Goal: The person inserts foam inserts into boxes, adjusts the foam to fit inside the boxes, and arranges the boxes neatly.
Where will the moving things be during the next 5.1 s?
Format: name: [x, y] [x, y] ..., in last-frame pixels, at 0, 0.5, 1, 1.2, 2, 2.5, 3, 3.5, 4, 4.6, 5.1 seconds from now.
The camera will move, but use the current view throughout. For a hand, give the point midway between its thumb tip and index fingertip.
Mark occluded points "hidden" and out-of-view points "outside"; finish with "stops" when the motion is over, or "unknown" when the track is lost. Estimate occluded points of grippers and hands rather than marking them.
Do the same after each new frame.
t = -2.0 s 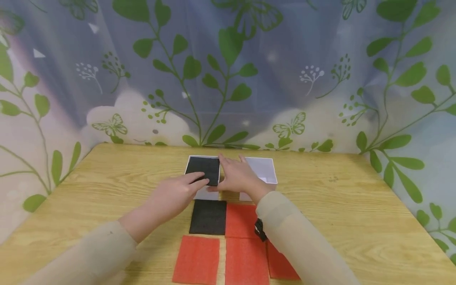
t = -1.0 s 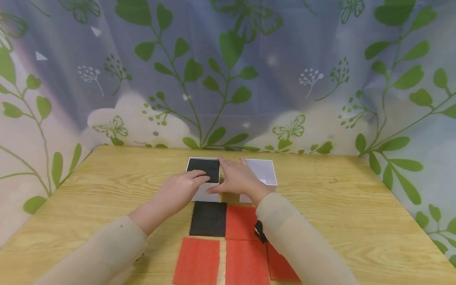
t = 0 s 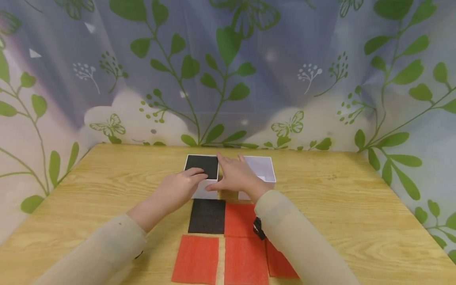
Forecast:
black foam square: [207, 216] [207, 216] [207, 216] [207, 216] [207, 216] [207, 216] [207, 216] [211, 218] [207, 209] [203, 201] [196, 178]
left hand: [204, 179] [193, 179] [202, 173] [203, 173] [217, 184] [217, 192] [216, 216] [212, 216] [206, 211] [195, 201] [196, 184]

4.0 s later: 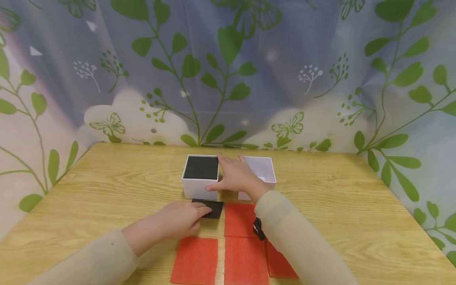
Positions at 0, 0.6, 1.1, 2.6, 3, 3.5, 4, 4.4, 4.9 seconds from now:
black foam square: [207, 209] [204, 201] [197, 178] [202, 171] stops
left hand: [206, 211] [195, 201] [197, 184] [199, 174] [200, 174] [201, 171] [213, 180] stops

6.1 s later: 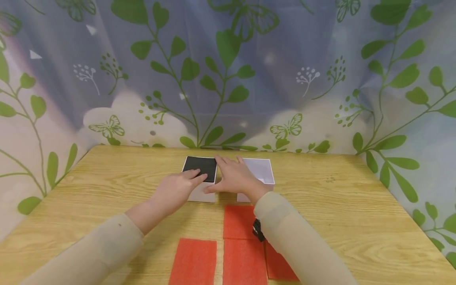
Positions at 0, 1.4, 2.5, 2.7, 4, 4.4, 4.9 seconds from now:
left hand: [201, 179] [192, 185] [211, 185] [209, 179] [195, 162] [202, 161] [209, 162]

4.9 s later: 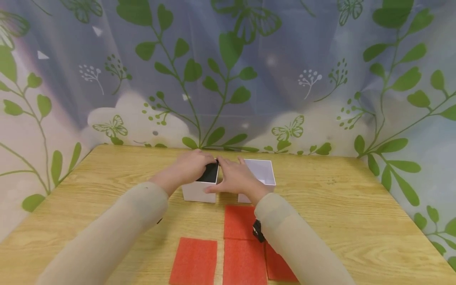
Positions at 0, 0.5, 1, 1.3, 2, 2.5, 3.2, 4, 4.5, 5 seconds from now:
black foam square: [207, 173] [203, 171] [203, 170] [202, 169] [193, 167] stops
left hand: [211, 163] [200, 164] [193, 175] [190, 176] [229, 168] [244, 167] [245, 171] stops
right hand: [212, 170] [212, 170] [213, 170] [212, 171] [234, 148] [268, 163] [268, 180] [287, 226] [282, 255] [278, 259]

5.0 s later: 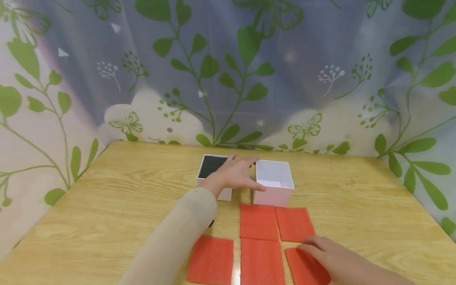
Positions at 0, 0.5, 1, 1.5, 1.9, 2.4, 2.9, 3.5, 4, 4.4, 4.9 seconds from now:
red foam square: [309, 268] [309, 270] [308, 257] [307, 231] [300, 212] [289, 184] [276, 172] [271, 172] [271, 172] [273, 173] [275, 173]
right hand: [296, 261] [296, 265] [295, 249] [295, 226] [289, 207] [279, 182] [268, 171] [264, 171] [263, 173] [271, 172] [280, 176]

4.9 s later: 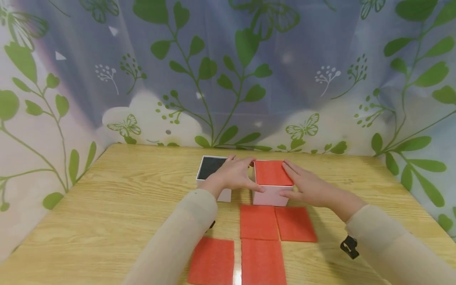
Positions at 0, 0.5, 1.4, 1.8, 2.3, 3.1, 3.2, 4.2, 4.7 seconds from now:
right hand: [278, 176] [275, 178] [258, 201] [257, 202] [264, 198] [287, 191] [286, 191] [255, 192] [254, 190]

